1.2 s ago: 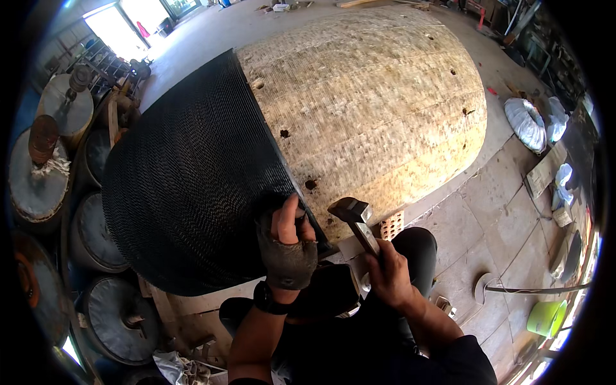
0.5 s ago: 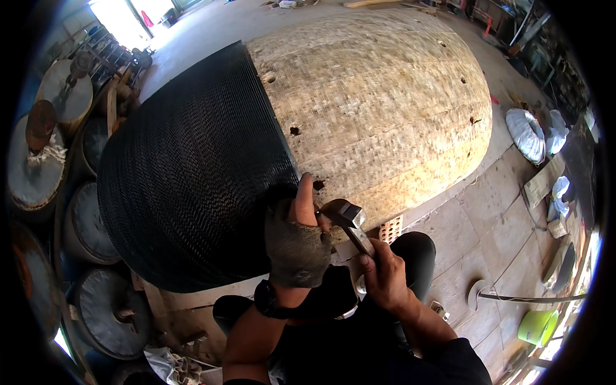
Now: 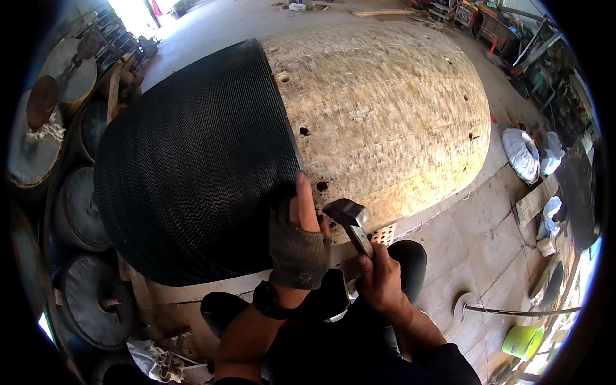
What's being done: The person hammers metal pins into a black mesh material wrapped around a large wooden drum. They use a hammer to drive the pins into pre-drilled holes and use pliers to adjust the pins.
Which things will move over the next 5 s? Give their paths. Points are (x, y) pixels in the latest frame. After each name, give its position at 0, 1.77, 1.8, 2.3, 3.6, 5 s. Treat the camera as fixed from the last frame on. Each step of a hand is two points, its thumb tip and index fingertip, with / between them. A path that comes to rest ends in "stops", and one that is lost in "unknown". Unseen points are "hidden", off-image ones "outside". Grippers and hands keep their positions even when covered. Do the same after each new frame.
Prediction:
steel hammer with wooden handle: (356, 234) (356, 220) (354, 220) (355, 232) (378, 246) (360, 261)
large wooden drum half wrapped in black mesh: (289, 149) (275, 151) (275, 151) (275, 151) (272, 149) (301, 175)
left hand: (315, 218)/(300, 173) (328, 302)/(332, 289) (327, 303)/(330, 290) (288, 239)/(286, 231) (254, 199)/(262, 181) (300, 245)/(310, 230)
right hand: (359, 257)/(365, 247) (362, 244)/(353, 259) (357, 246)/(350, 261) (358, 251)/(360, 246) (360, 258)/(363, 251) (358, 277)/(365, 268)

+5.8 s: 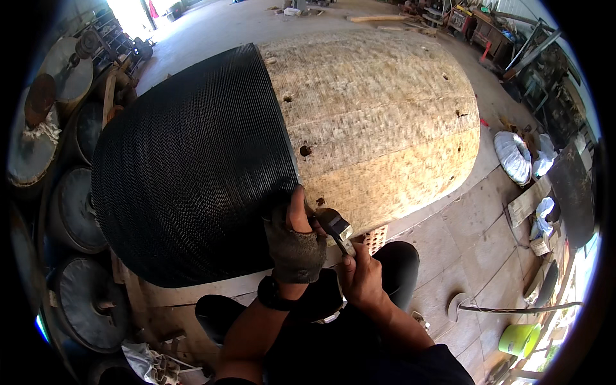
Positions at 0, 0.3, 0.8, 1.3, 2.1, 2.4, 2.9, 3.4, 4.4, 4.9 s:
steel hammer with wooden handle: (343, 241) (350, 244) (351, 240) (359, 246) (365, 258) (372, 259) (349, 240) (336, 250) (357, 272) (352, 261)
large wooden drum half wrapped in black mesh: (286, 154) (284, 155) (277, 154) (277, 154) (271, 153) (271, 154) (275, 160) (285, 171) (289, 174) (294, 184)
left hand: (311, 222)/(299, 187) (314, 220)/(297, 187) (321, 291)/(320, 273) (321, 298)/(321, 290) (267, 210)/(265, 211) (267, 208)/(269, 199) (266, 206)/(267, 193) (249, 200)/(255, 186) (249, 187)/(259, 170) (317, 256)/(318, 243)
right hand: (342, 258)/(349, 248) (345, 261)/(352, 251) (357, 255)/(353, 251) (349, 259)/(350, 256) (347, 263)/(347, 260) (351, 263)/(349, 258) (347, 258)/(348, 253) (334, 271)/(343, 271) (351, 292)/(364, 281) (348, 281)/(358, 270)

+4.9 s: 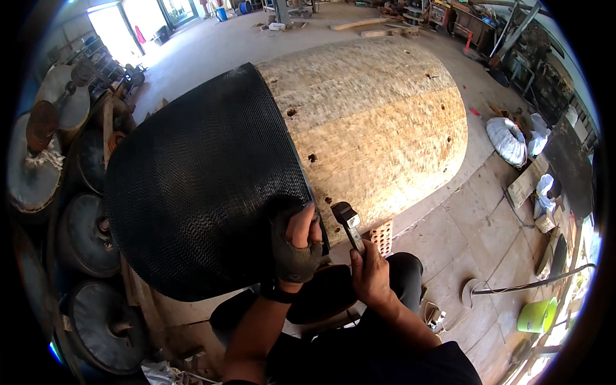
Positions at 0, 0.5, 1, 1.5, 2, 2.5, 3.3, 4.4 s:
steel hammer with wooden handle: (352, 233) (357, 235) (351, 233) (353, 235) (389, 252) (355, 229) (378, 241) (359, 260)
large wooden drum half wrapped in black mesh: (287, 164) (290, 163) (287, 163) (281, 166) (281, 166) (281, 166) (280, 162) (301, 181)
left hand: (314, 223)/(313, 203) (319, 223)/(311, 193) (320, 217)/(304, 185) (337, 271)/(327, 247) (347, 299)/(335, 293) (352, 299)/(340, 292) (277, 215)/(279, 205) (327, 248)/(327, 230)
right hand: (351, 254)/(360, 242) (359, 254)/(363, 243) (351, 255)/(359, 244) (356, 254)/(360, 244) (370, 262)/(369, 264) (359, 248)/(361, 246) (361, 257)/(364, 249) (361, 277)/(367, 271)

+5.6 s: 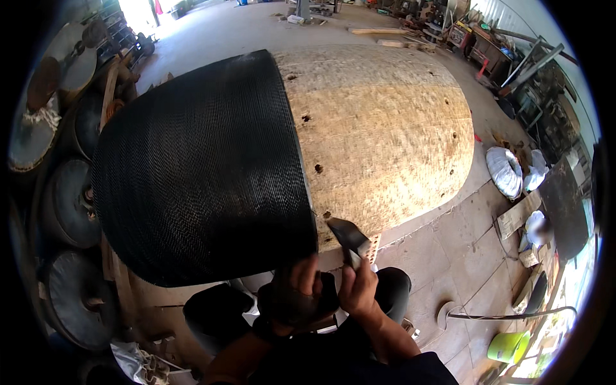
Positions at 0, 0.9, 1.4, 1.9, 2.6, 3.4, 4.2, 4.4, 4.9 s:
steel hammer with wooden handle: (351, 250) (345, 248) (345, 242) (360, 258) (345, 234) (346, 270) (354, 272) (359, 270) (347, 261)
large wooden drum half wrapped in black mesh: (285, 162) (285, 162) (285, 162) (281, 161) (281, 166) (293, 180) (294, 180) (289, 180) (289, 180)
left hand: (321, 279)/(312, 256) (328, 309)/(318, 294) (329, 309)/(320, 290) (265, 220)/(270, 211) (262, 214)/(268, 203) (316, 255)/(322, 240) (321, 251)/(321, 225) (323, 272)/(312, 249) (332, 313)/(327, 306)
right hand: (347, 268)/(350, 255) (344, 261)/(343, 260) (346, 257)/(347, 255) (347, 270)/(349, 263) (343, 255)/(348, 253) (344, 289)/(350, 285) (345, 285)/(354, 279) (351, 287)/(358, 282) (348, 279)/(352, 274)

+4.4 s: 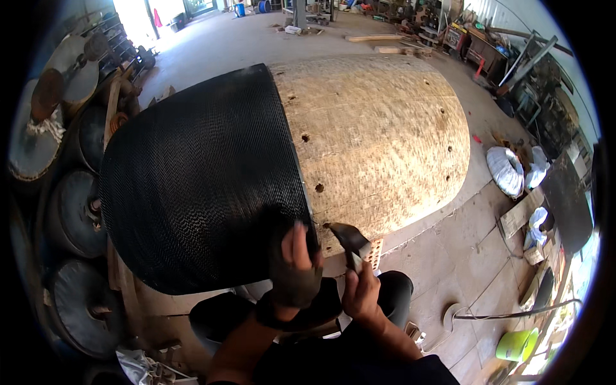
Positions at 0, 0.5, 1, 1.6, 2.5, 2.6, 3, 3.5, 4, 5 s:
steel hammer with wooden handle: (353, 254) (341, 246) (374, 273) (386, 279) (341, 248) (338, 247) (342, 258) (345, 274) (345, 271) (357, 273)
large wooden drum half wrapped in black mesh: (287, 168) (287, 168) (287, 168) (287, 168) (284, 170) (284, 171) (285, 174) (291, 184) (295, 190) (290, 192)
left hand: (315, 253)/(299, 222) (329, 306)/(324, 299) (333, 309)/(322, 302) (329, 307)/(325, 299) (292, 255)/(296, 243) (286, 248)/(290, 236) (268, 221)/(277, 208) (273, 232)/(283, 210) (315, 259)/(317, 237) (329, 263)/(313, 241)
right hand: (346, 271)/(353, 267) (343, 264)/(347, 260) (349, 271)/(347, 263) (349, 274)/(350, 268) (337, 265)/(346, 262) (336, 266)/(345, 261) (338, 274)/(347, 269) (344, 291)/(352, 283) (343, 290)/(352, 282) (353, 287)/(358, 283)

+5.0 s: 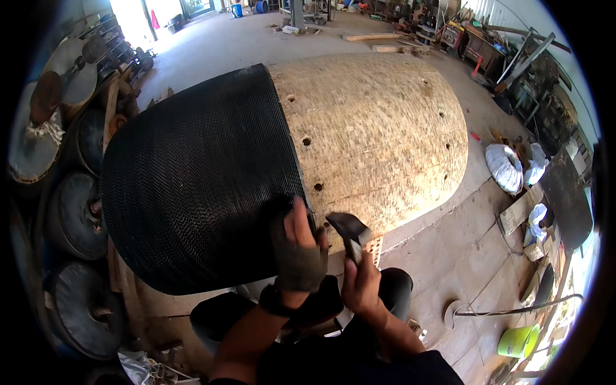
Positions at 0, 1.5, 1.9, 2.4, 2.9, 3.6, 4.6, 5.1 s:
steel hammer with wooden handle: (352, 244) (417, 293) (371, 248) (356, 243) (344, 235) (350, 263) (347, 258) (364, 266)
large wooden drum half wrapped in black mesh: (287, 168) (287, 168) (287, 168) (282, 168) (281, 169) (297, 182) (299, 191) (294, 193)
left hand: (321, 230)/(303, 200) (337, 311)/(331, 302) (334, 302)/(324, 289) (266, 224)/(269, 216) (265, 222)/(269, 210) (296, 244)/(303, 226) (328, 254)/(311, 224) (339, 321)/(333, 312)
right hand: (349, 261)/(354, 257) (364, 270)/(362, 269) (352, 259)/(355, 258) (350, 263)/(354, 253) (344, 256)/(351, 256) (347, 281)/(354, 278) (348, 278)/(355, 274) (353, 277)/(354, 274)

